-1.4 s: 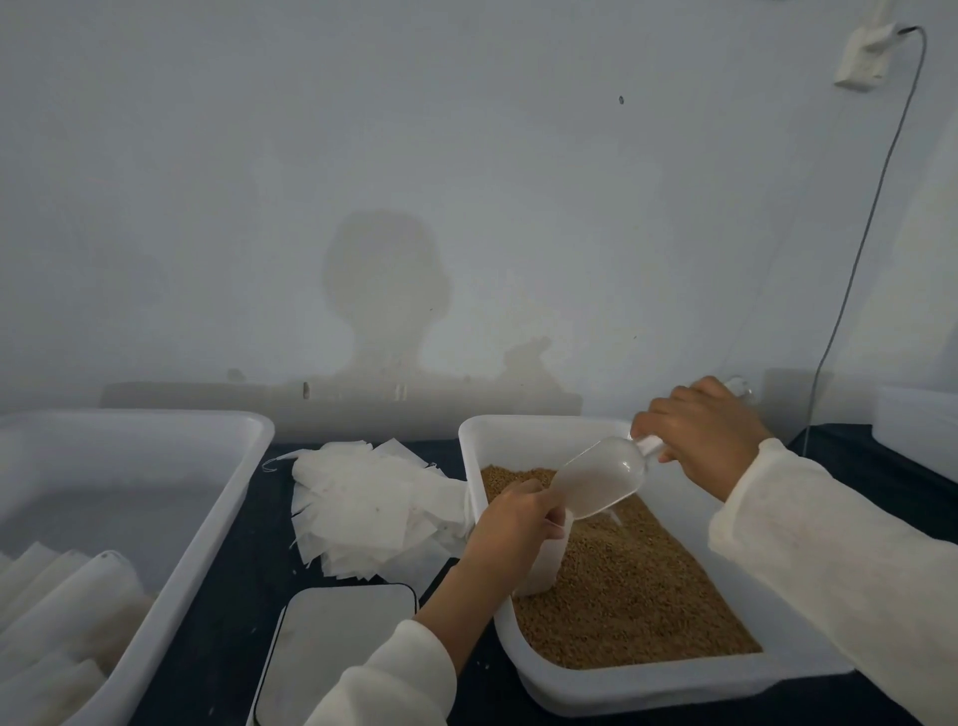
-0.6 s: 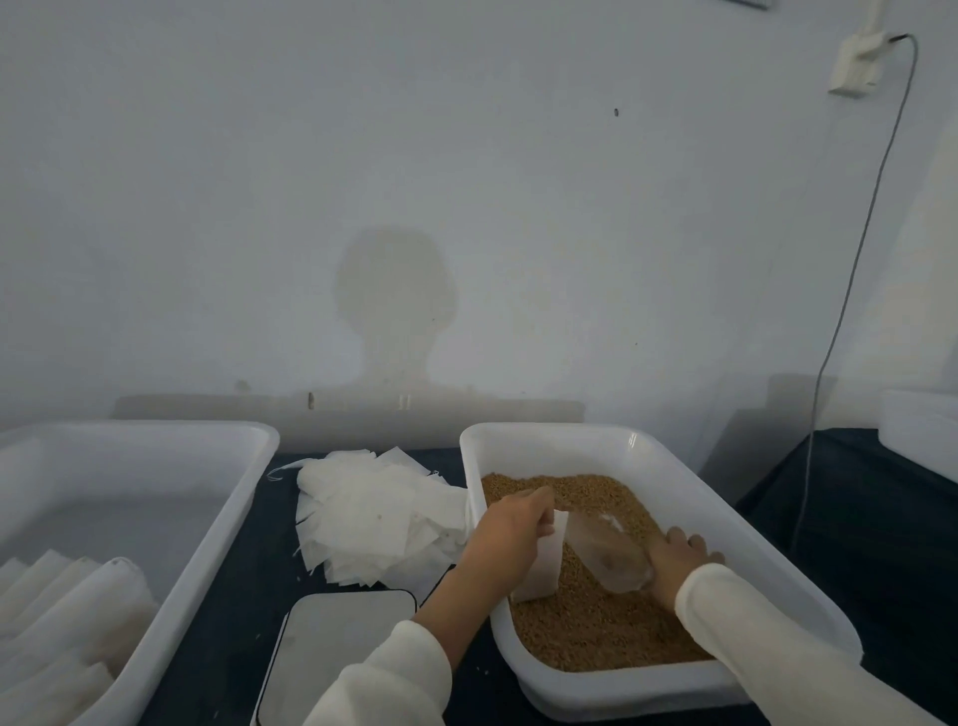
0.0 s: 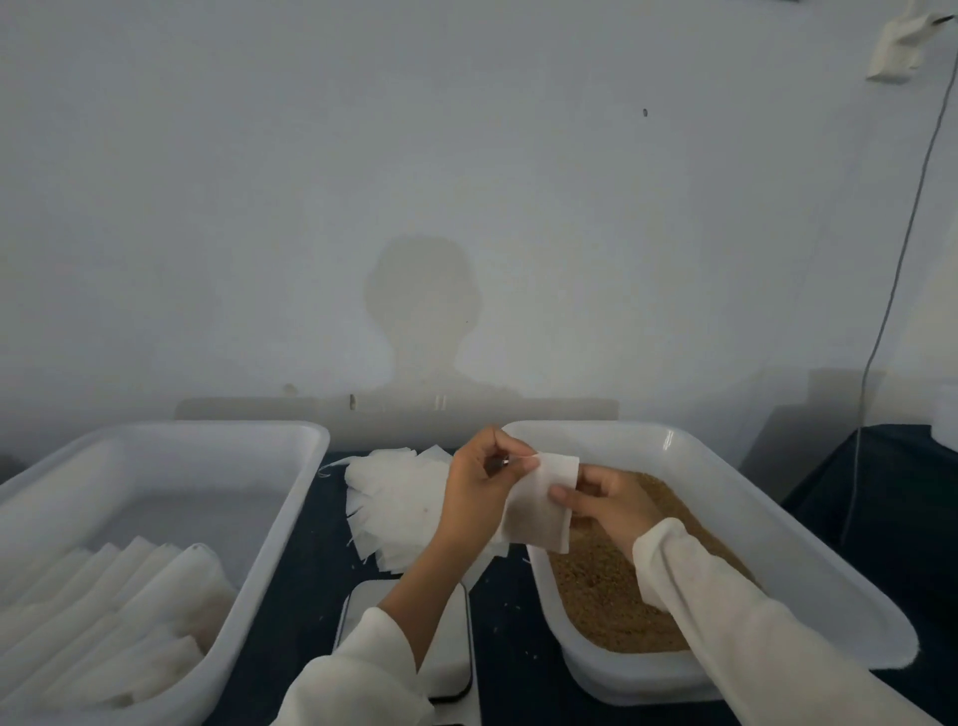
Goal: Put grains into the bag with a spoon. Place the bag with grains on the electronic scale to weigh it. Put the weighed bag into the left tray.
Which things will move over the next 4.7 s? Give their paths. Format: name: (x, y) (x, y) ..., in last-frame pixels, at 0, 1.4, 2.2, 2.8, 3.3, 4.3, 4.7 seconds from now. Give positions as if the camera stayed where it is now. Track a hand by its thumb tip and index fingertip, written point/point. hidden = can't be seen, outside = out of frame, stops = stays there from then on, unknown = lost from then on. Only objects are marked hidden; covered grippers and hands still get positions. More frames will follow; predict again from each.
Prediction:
small white drawstring bag: (540, 503) (415, 596) (417, 595) (443, 523) (637, 519) (663, 545) (633, 556)
left hand: (527, 462)/(523, 460) (370, 568)/(365, 549) (396, 548)/(408, 536) (451, 481)/(443, 489) (595, 490)/(581, 504) (619, 536)/(606, 545) (619, 502)/(616, 508)
right hand: (544, 491)/(540, 474) (464, 571)/(461, 543) (463, 587)/(458, 553) (435, 562)/(472, 511) (630, 537)/(631, 514) (666, 540)/(669, 528) (634, 579)/(627, 549)

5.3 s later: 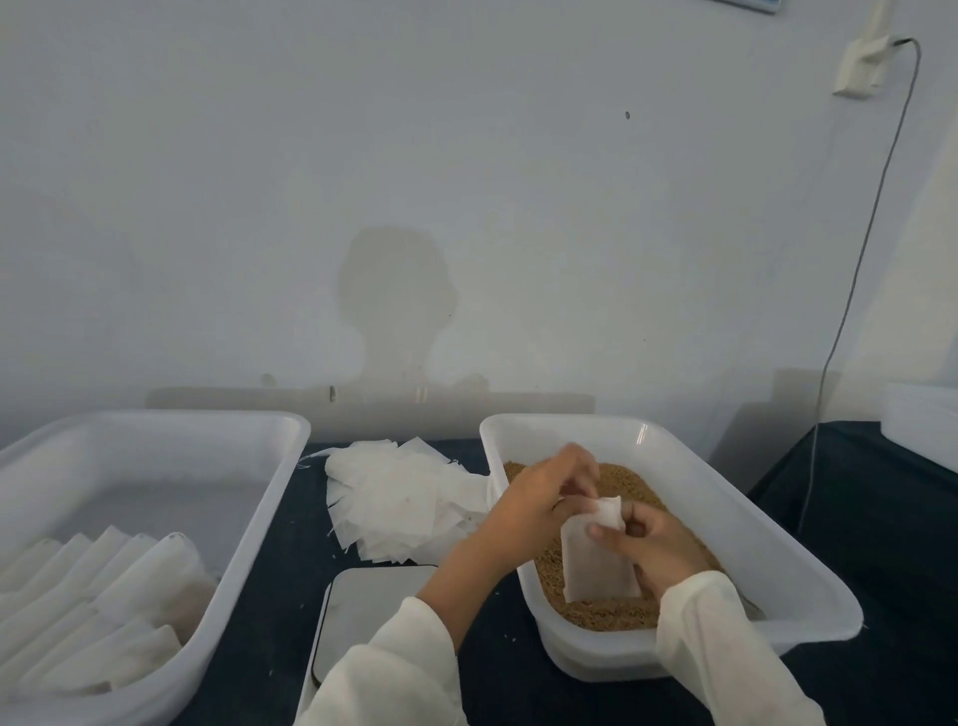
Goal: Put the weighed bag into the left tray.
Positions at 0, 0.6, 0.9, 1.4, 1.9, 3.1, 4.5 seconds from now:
small white drawstring bag: (596, 554) (429, 549) (402, 582) (401, 585) (401, 585) (399, 593) (614, 545)
left hand: (593, 502)/(595, 479) (402, 512)/(408, 544) (379, 549)/(382, 557) (337, 545)/(342, 533) (334, 548)/(338, 537) (404, 544)/(394, 540) (583, 511)/(571, 519)
right hand: (581, 530)/(589, 520) (422, 522)/(437, 512) (401, 544)/(416, 547) (446, 545)/(446, 520) (454, 548)/(452, 521) (412, 549)/(418, 519) (613, 555)/(627, 534)

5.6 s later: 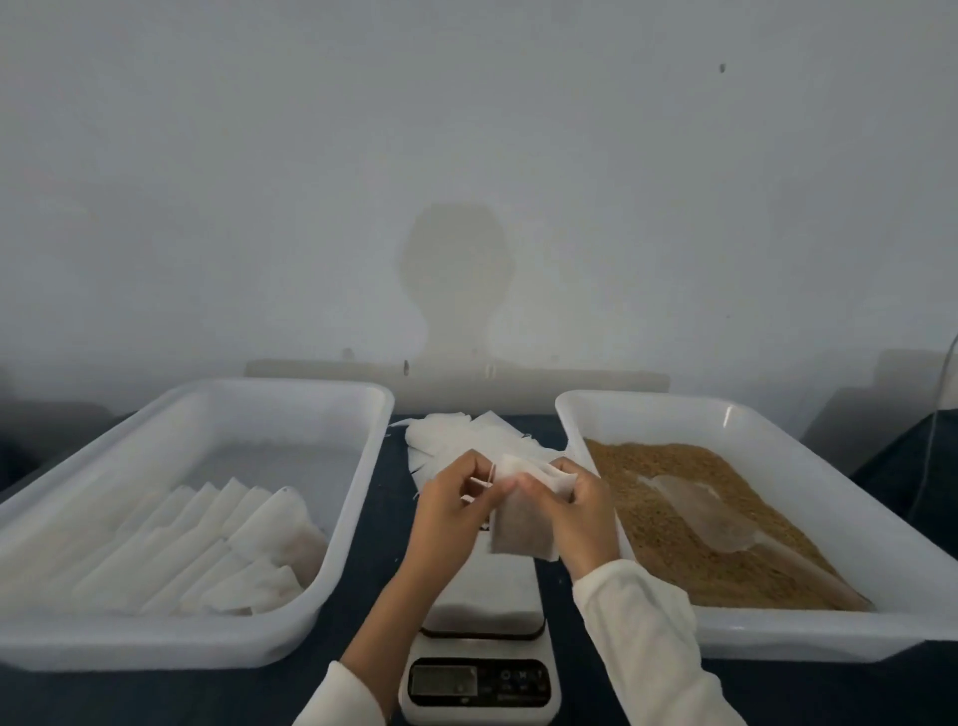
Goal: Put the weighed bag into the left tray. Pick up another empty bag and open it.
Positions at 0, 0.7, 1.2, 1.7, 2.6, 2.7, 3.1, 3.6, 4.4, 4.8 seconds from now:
small white drawstring bag: (527, 510) (484, 547) (482, 549) (483, 549) (324, 440) (295, 455) (302, 540) (293, 527) stops
small white drawstring bag: hidden hidden hidden hidden hidden hidden hidden hidden (522, 412) (631, 435)
left hand: (506, 477)/(497, 489) (448, 516)/(435, 493) (432, 511)/(426, 493) (479, 526)/(457, 493) (321, 419)/(308, 433) (299, 440)/(290, 450) (301, 521)/(290, 504) (330, 441)/(322, 436) (419, 426)/(417, 424) (607, 432)/(608, 449)
right hand: (514, 472)/(525, 489) (509, 515)/(512, 489) (535, 516)/(534, 491) (500, 523)/(506, 498) (382, 427)/(382, 398) (371, 443)/(363, 419) (348, 487)/(329, 480) (468, 489)/(459, 454) (543, 394)/(551, 405) (657, 412)/(637, 407)

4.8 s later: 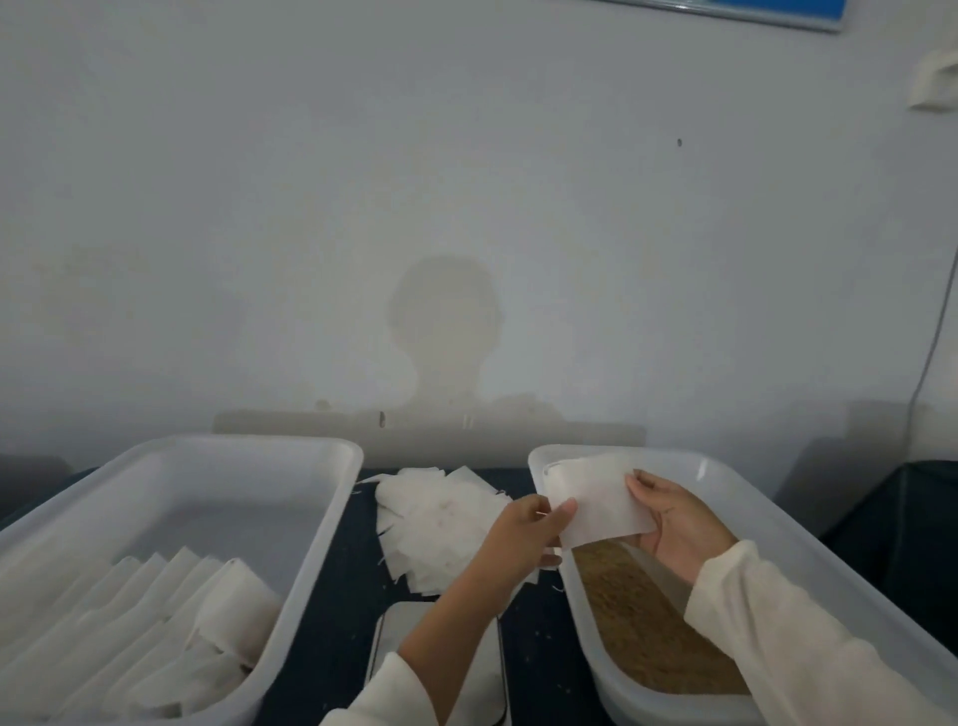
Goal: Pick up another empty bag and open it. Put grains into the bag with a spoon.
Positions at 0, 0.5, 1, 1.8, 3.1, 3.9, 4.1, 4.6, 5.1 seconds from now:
clear plastic scoop: (671, 587) (671, 587) (671, 587) (671, 587) (758, 577) (753, 572) (755, 562) (745, 559) (740, 553)
small white drawstring bag: (597, 500) (642, 586) (657, 593) (655, 562) (633, 537) (631, 543) (642, 565) (640, 590) (642, 595)
left hand: (573, 498)/(575, 514) (666, 556)/(656, 571) (657, 546)/(667, 564) (631, 545)/(655, 554) (639, 544)/(650, 525) (624, 539)/(636, 529) (645, 554)/(648, 549) (657, 568)/(654, 559) (657, 571)/(654, 562)
right hand: (624, 476)/(603, 470) (646, 537)/(659, 560) (654, 539)/(662, 557) (671, 569)/(670, 557) (799, 562)/(796, 550) (827, 602)/(836, 587) (826, 589)/(838, 573) (808, 566)/(817, 545) (804, 554)/(811, 534)

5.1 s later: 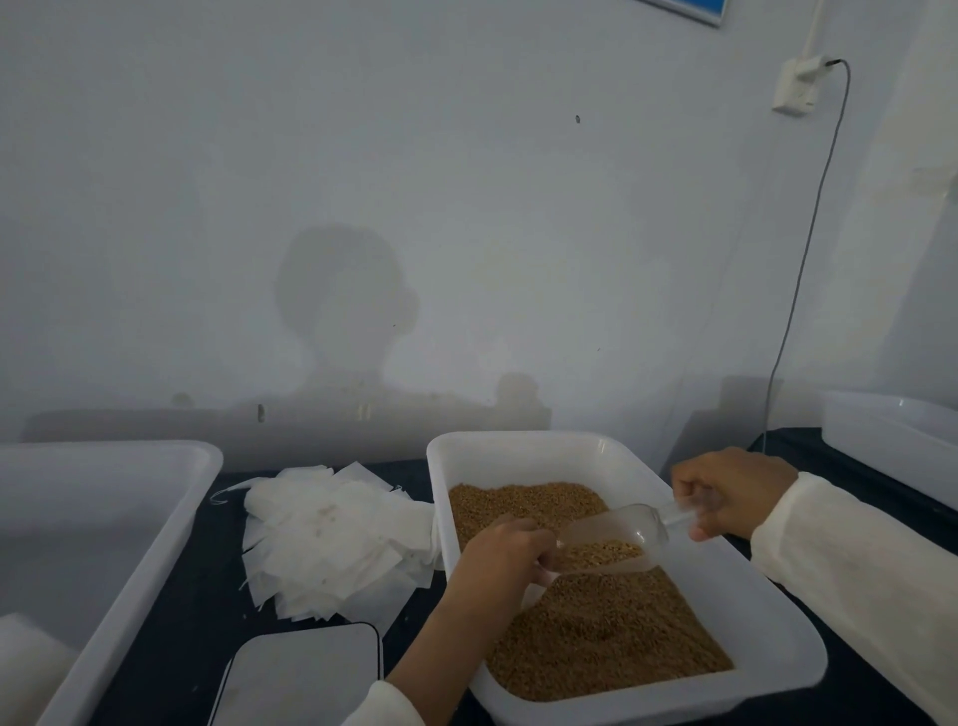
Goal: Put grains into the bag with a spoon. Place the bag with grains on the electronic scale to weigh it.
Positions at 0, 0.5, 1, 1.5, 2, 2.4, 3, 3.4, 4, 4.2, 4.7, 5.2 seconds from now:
clear plastic scoop: (626, 537) (627, 537) (637, 528) (611, 565) (572, 583) stops
small white drawstring bag: (534, 588) (536, 590) (530, 577) (533, 551) (522, 533) (413, 545) (315, 651) (312, 651) (312, 659) (312, 659) (315, 663) (269, 624)
left hand: (549, 562)/(546, 551) (545, 565)/(546, 557) (520, 534)/(532, 534) (515, 512)/(522, 522) (498, 489)/(501, 499) (386, 511)/(374, 495) (304, 626)/(283, 631) (256, 626)/(247, 598) (232, 630)/(229, 607) (236, 633)/(238, 612) (322, 613)/(300, 577) (289, 585)/(272, 601)
right hand: (683, 532)/(690, 512) (682, 529)/(690, 509) (698, 551)/(706, 539) (648, 582)/(659, 559) (531, 538)/(531, 516) (420, 526)/(410, 530) (336, 622)/(336, 618) (366, 613)/(363, 581) (388, 622)/(382, 587) (386, 626)/(379, 592) (336, 621)/(351, 585) (282, 577)/(277, 555)

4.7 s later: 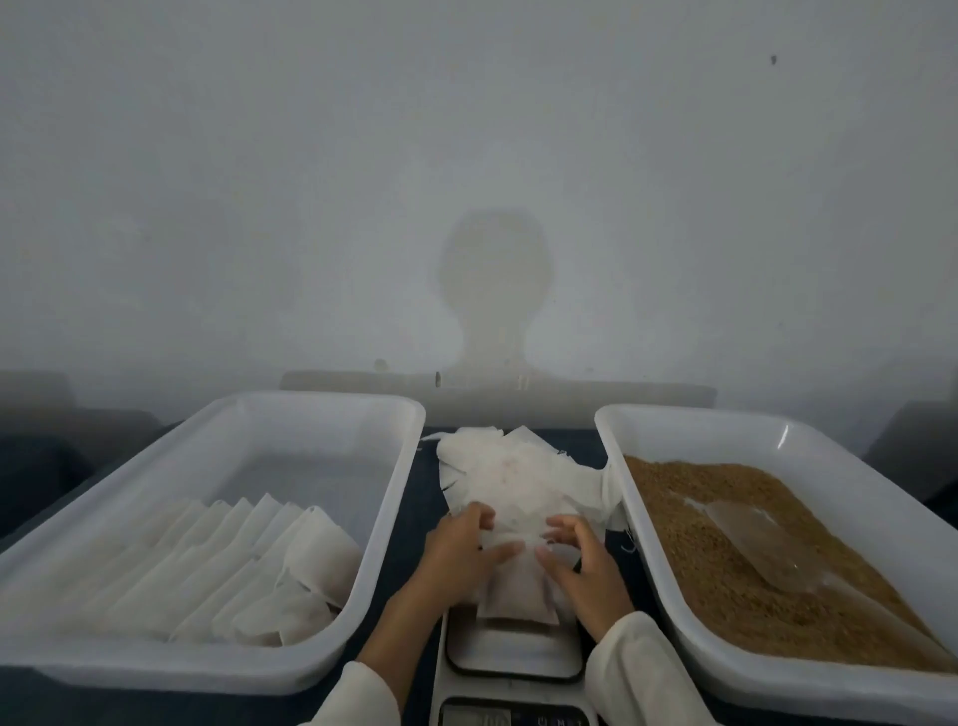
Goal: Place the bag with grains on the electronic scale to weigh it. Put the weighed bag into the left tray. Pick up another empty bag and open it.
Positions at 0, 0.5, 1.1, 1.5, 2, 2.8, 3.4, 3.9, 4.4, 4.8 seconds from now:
small white drawstring bag: (518, 581) (498, 537) (336, 516) (332, 553) stops
small white drawstring bag: hidden hidden hidden hidden hidden hidden (546, 425) (556, 439) (678, 446) (772, 506)
left hand: (521, 542)/(496, 511) (503, 512)/(491, 522) (332, 485)/(326, 495) (350, 547)/(336, 522) (389, 463)/(376, 448) (481, 494)/(472, 490) (535, 422)/(523, 436) (539, 445)/(533, 452) (558, 440)/(548, 418) (728, 471)/(715, 484)
right hand: (532, 551)/(542, 524) (499, 504)/(498, 485) (344, 487)/(336, 463) (348, 515)/(344, 495) (452, 448)/(427, 443) (558, 465)/(559, 465) (567, 396)/(581, 407) (582, 424)/(592, 437) (699, 423)/(712, 434) (775, 483)/(788, 494)

